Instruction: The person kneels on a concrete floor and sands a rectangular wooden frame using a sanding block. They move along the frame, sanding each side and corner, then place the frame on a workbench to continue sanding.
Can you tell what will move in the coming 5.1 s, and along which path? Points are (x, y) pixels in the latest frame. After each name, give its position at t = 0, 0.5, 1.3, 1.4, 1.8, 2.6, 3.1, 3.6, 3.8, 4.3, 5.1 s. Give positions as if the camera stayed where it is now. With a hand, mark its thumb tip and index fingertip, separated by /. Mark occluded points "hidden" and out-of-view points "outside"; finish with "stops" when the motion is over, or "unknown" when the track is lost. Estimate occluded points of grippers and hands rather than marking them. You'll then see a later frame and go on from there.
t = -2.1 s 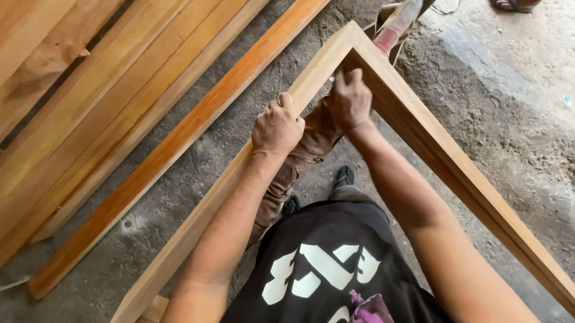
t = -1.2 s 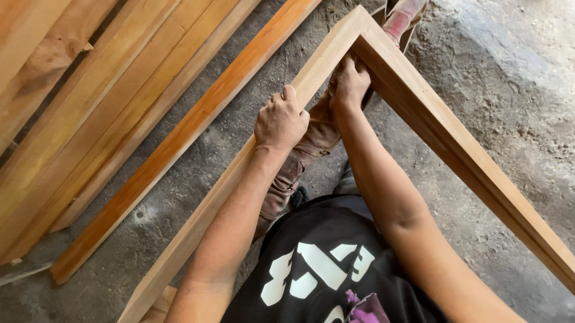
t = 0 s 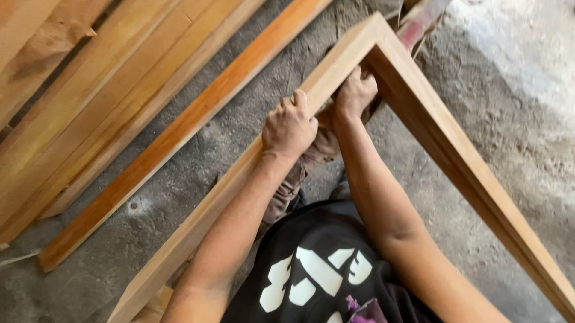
folded piece of sandpaper: (365, 70) (382, 118) (416, 212) (402, 204) (421, 220) (483, 235) (465, 239) (434, 255) (426, 263) (378, 129) (304, 122)
left hand: (309, 112)/(296, 93) (307, 110)/(298, 99) (319, 220)/(296, 192) (345, 228)/(321, 197) (421, 228)/(413, 223) (492, 250)/(481, 238) (480, 253)/(461, 243) (448, 259)/(423, 253) (435, 271)/(412, 266) (278, 176)/(254, 163) (281, 140)/(248, 118)
right hand: (364, 55)/(358, 58) (355, 72)/(349, 75) (413, 189)/(416, 179) (396, 193)/(398, 177) (428, 219)/(428, 212) (486, 248)/(477, 228) (471, 251)/(468, 233) (450, 251)/(441, 246) (438, 266)/(412, 262) (373, 141)/(362, 139) (315, 114)/(325, 98)

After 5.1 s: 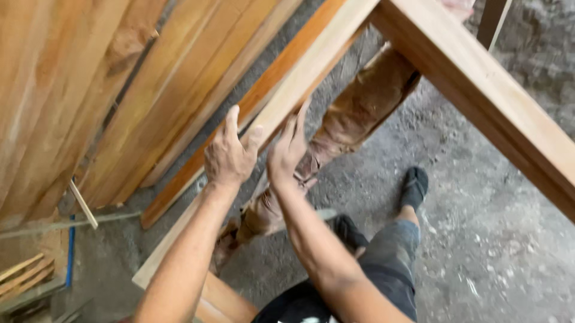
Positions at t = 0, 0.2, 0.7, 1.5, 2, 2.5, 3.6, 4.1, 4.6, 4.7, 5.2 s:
folded piece of sandpaper: (297, 112) (298, 133) (301, 187) (305, 281) hidden hidden hidden (135, 283) (133, 288) (125, 302) (141, 310)
left hand: (263, 132)/(235, 108) (262, 135)/(233, 114) (261, 137)/(234, 119) (305, 312)/(324, 262) (219, 253)/(219, 249) (196, 243)/(188, 232) (183, 262)/(188, 249) (144, 290)/(138, 280) (142, 279)/(130, 270) (147, 282)/(122, 281) (176, 237)/(159, 226)
right hand: (310, 103)/(325, 85) (346, 69)/(339, 62) (339, 81)/(332, 75) (307, 264)/(297, 260) (231, 155)/(240, 141) (235, 131)/(260, 118) (248, 134)/(270, 124) (245, 130)/(260, 118) (251, 119)/(270, 112) (258, 120)/(275, 114) (300, 195)/(295, 185)

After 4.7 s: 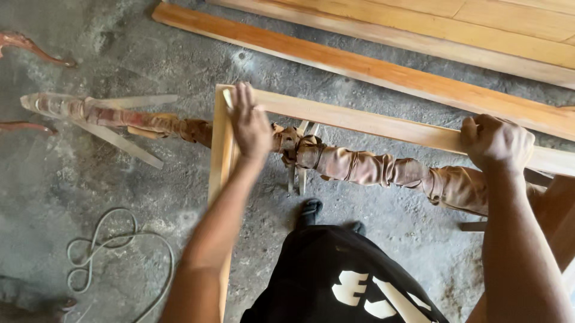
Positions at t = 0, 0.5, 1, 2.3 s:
folded piece of sandpaper: (229, 97) (235, 119) (540, 137) outside
left hand: (257, 104)/(250, 82) (320, 109)/(323, 86) (534, 173)/(555, 156) (574, 317)/(572, 309)
right hand: (468, 124)/(473, 132) (426, 195)/(432, 187) (540, 299)/(556, 306) outside

